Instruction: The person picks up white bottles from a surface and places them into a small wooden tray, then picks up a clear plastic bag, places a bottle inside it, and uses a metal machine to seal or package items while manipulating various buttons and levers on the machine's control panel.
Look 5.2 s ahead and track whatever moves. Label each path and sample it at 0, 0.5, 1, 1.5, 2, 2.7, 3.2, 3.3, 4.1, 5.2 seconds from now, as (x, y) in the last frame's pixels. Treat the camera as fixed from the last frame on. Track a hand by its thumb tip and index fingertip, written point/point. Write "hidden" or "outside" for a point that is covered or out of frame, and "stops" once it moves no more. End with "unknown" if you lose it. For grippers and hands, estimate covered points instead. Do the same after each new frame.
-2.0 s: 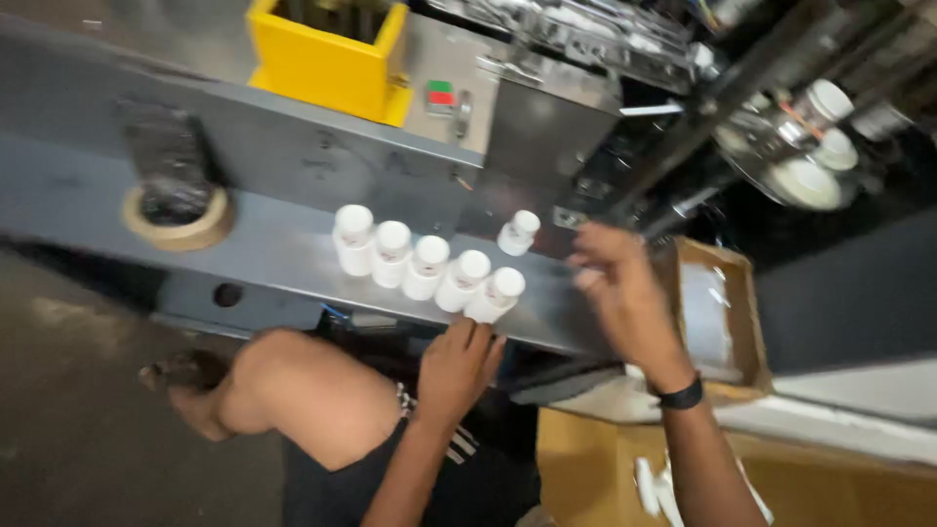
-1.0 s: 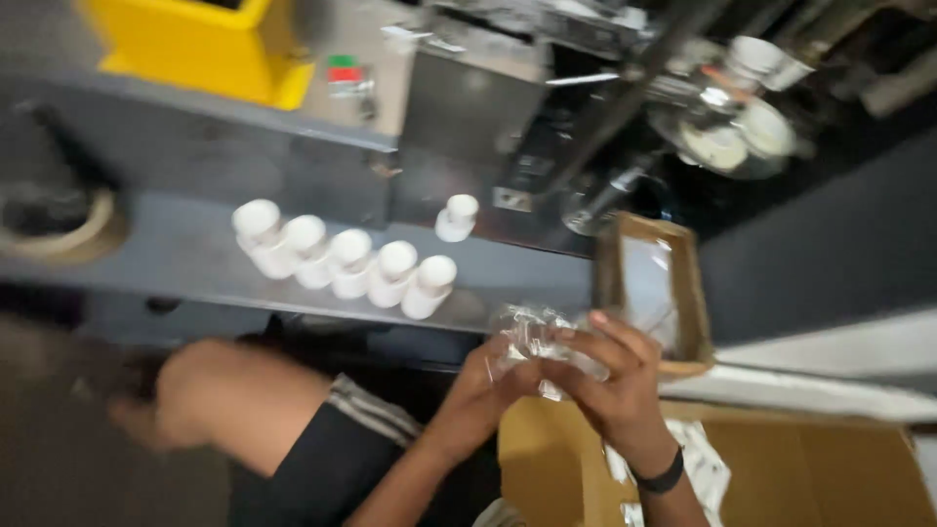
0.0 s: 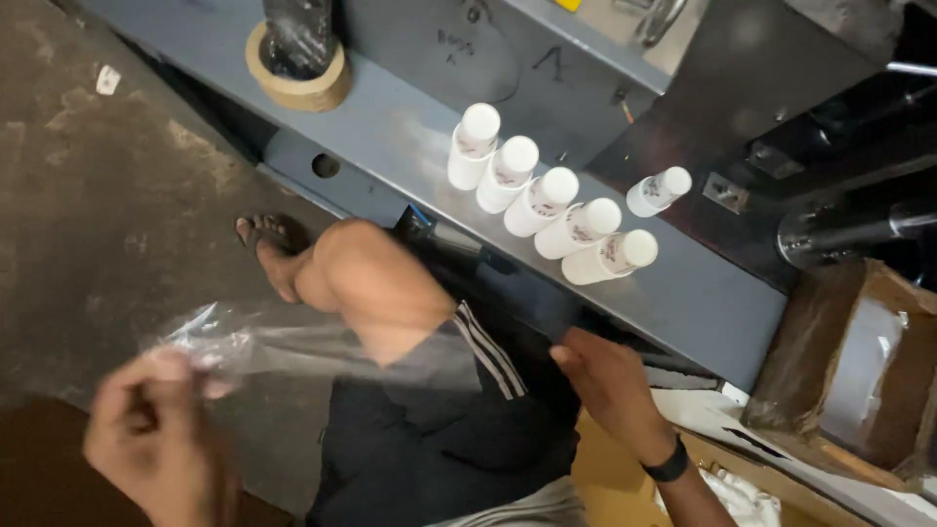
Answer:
white paper cup stack: (609, 258) (609, 258) (609, 258) (569, 323) (515, 332) (515, 442) (441, 433) hidden hidden hidden
clear plastic bag: (293, 351) (429, 321) (595, 325) (581, 321) (520, 349) (520, 416) (440, 433) hidden hidden hidden
clear plastic bag: hidden hidden hidden (610, 392) (577, 398) (604, 390) (588, 362) (566, 388) (416, 353) (465, 327)
left hand: (226, 364)/(240, 371) (446, 385)/(436, 384) (613, 327)/(614, 301) (546, 359)/(550, 321) (514, 381)/(504, 354) (525, 437)/(527, 377) (379, 416)/(396, 412) (526, 461)/(543, 449) (314, 362)/(323, 371) (475, 380)/(465, 374)
right hand: (554, 351)/(577, 364) (497, 453)/(485, 456) (690, 264)/(700, 262) (581, 395)/(579, 381) (543, 399)/(554, 377) (568, 360)/(560, 342) (585, 428)/(575, 338) (557, 474)/(544, 365) (559, 354)/(577, 340) (494, 395)/(498, 378)

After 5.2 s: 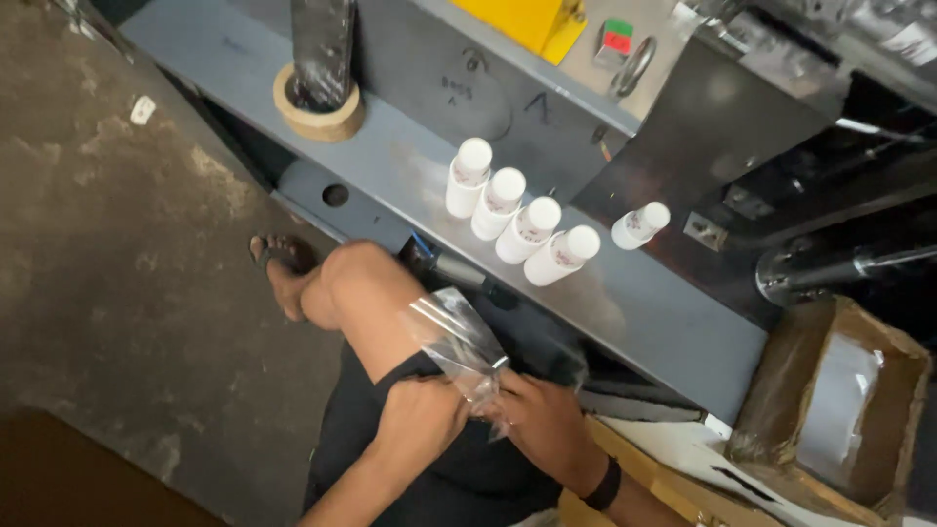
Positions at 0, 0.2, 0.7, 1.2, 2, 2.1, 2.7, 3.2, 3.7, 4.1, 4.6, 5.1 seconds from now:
white paper cup stack: (562, 256) (562, 256) (564, 289) hidden hidden hidden hidden hidden hidden hidden hidden hidden
white paper cup stack: (527, 231) (527, 231) (527, 231) (527, 231) (527, 231) (527, 231) (527, 231) (527, 231) (542, 231) (549, 373) (493, 431) outside
clear plastic bag: (461, 348) (474, 314) (558, 292) hidden hidden hidden hidden hidden hidden hidden hidden hidden
clear plastic bag: hidden hidden hidden hidden (635, 330) (560, 393) (482, 333) (455, 364) (551, 233) (542, 372) (493, 432) outside
left hand: (470, 401)/(460, 395) (503, 360)/(499, 336) (517, 339)/(543, 309) (525, 431)/(533, 387) unknown
right hand: (487, 415)/(491, 399) (534, 366)/(549, 345) (575, 309)/(586, 290) (508, 413)/(510, 401) (543, 458)/(545, 364) (511, 477)/(505, 384) (478, 455)/(485, 425) (486, 423)/(495, 411) (573, 250)/(579, 233) (434, 433)/(452, 418) (566, 385)/(553, 364) (849, 377)/(856, 369)

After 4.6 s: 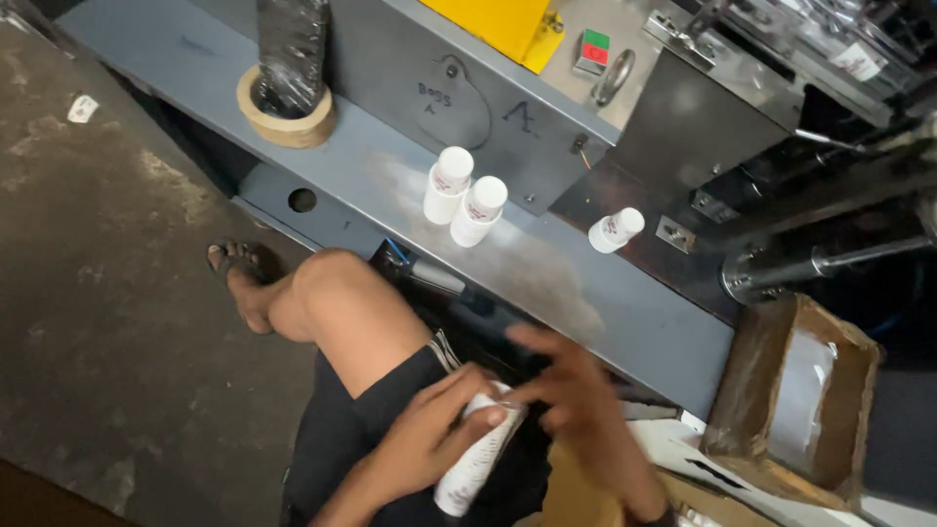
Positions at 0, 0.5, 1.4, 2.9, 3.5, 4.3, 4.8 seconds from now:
white paper cup stack: (477, 451) outside hidden hidden hidden hidden hidden
white paper cup stack: (477, 211) (477, 211) (477, 211) (477, 211) (466, 311) (489, 411) (453, 453)
clear plastic bag: (477, 451) outside hidden hidden hidden hidden hidden
clear plastic bag: hidden (813, 365) (445, 348) (457, 351) (470, 302) (499, 396) (455, 448)
left hand: (488, 408)/(488, 393) (541, 488)/(542, 470) (365, 350)/(383, 351) (451, 365)/(435, 344) (444, 342)/(445, 308) (506, 430)/(490, 343) (481, 400)/(479, 363)
right hand: (549, 400)/(534, 378) (807, 368)/(813, 360) (610, 357)/(621, 353) (472, 368)/(488, 355) (478, 342)/(487, 333) (509, 361)/(518, 339) (573, 382)/(532, 341)

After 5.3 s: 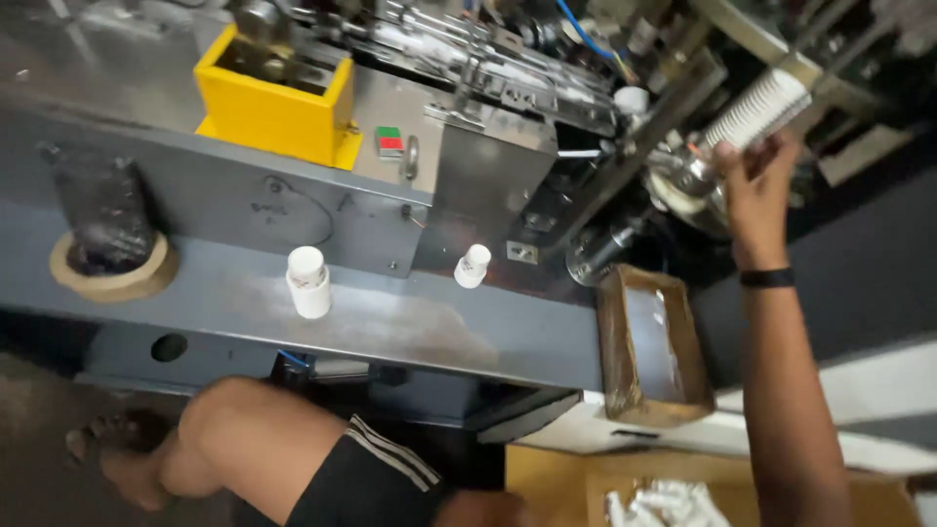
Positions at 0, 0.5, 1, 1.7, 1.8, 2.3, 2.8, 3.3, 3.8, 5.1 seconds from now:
short white paper cup stack: (471, 266) (471, 266) (463, 268) (453, 270) (452, 274) (458, 281) (396, 358) (364, 368) (371, 365) (472, 264)
tall white paper cup stack: (757, 113) (598, 205) (445, 294) (467, 243) (463, 252) (473, 252) (422, 305) (393, 275) (340, 299) (336, 296)
right hand: (737, 144)/(782, 119) (746, 66)/outside (448, 305)/(446, 263) (449, 255)/(468, 228) (445, 267)/(463, 238) (452, 276)/(472, 244) (388, 346)/(387, 303) (353, 316)/(364, 280) (330, 304)/(341, 256) (643, 313)/(643, 301)

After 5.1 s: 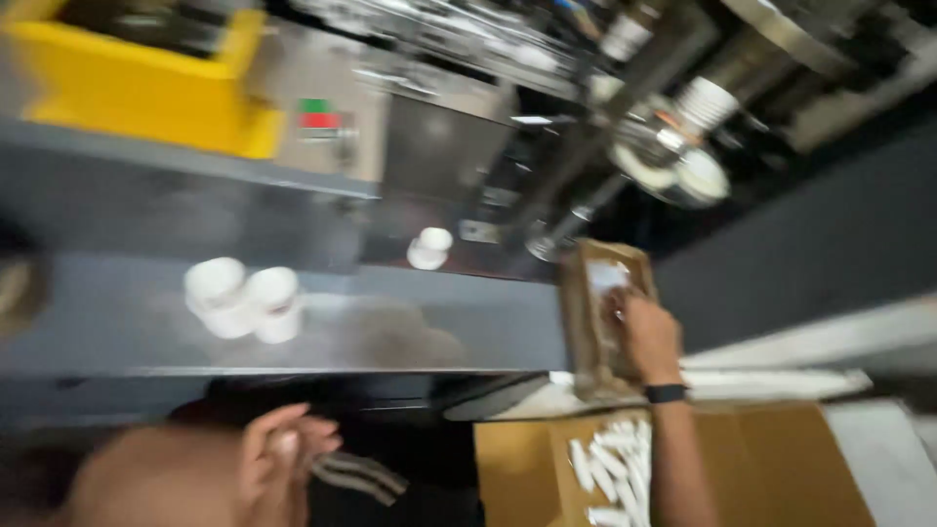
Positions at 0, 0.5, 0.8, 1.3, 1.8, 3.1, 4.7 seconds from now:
tall white paper cup stack: (274, 303) (274, 303) (274, 303) (274, 303) (274, 303) (338, 487) hidden
clear plastic bag: (608, 293) (626, 306) (472, 365) (317, 462) (304, 449) (337, 452) hidden
left hand: (288, 436)/(299, 410) (315, 423)/(322, 400) (371, 413)/(388, 394) (341, 476)/(316, 497) (337, 498)/(334, 500) (367, 489)/(341, 433) (381, 463)/(371, 457)
right hand: (611, 299)/(611, 286) (645, 295)/(651, 285) (385, 422)/(375, 406) (345, 507)/(350, 473) (345, 507)/(363, 495) (335, 456)/(323, 412) (737, 40)/outside

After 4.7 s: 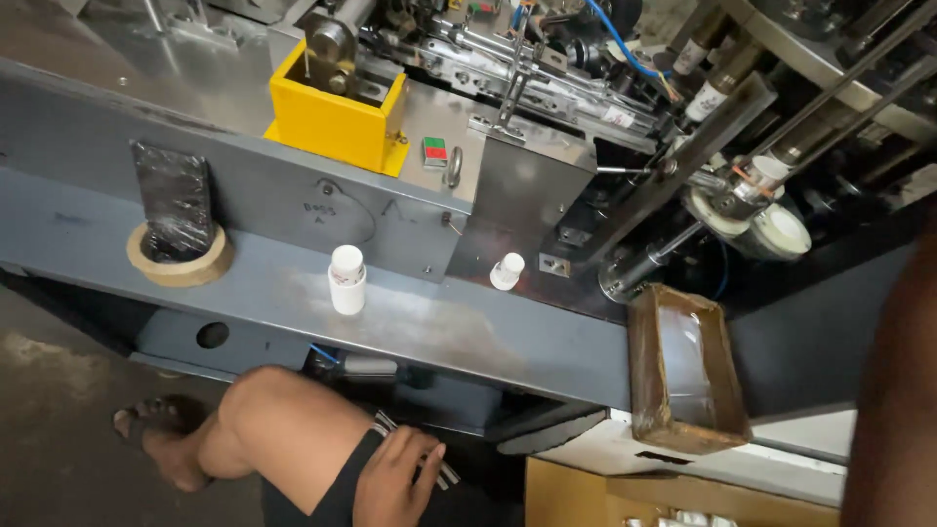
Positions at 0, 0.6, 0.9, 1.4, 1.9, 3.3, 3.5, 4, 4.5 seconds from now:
short white paper cup stack: (507, 271) (488, 275) (426, 315) (386, 310) stops
small white paper cup stack: hidden (503, 257) (441, 306) (389, 296) stops
right hand: (802, 114)/(855, 46) (485, 273)/(505, 246) (421, 325)/(433, 290) (470, 262)/(472, 252) (470, 264)/(478, 263) (459, 248)/(458, 245) (452, 268)/(454, 266) (461, 227)/(462, 228) (456, 252)/(454, 251)

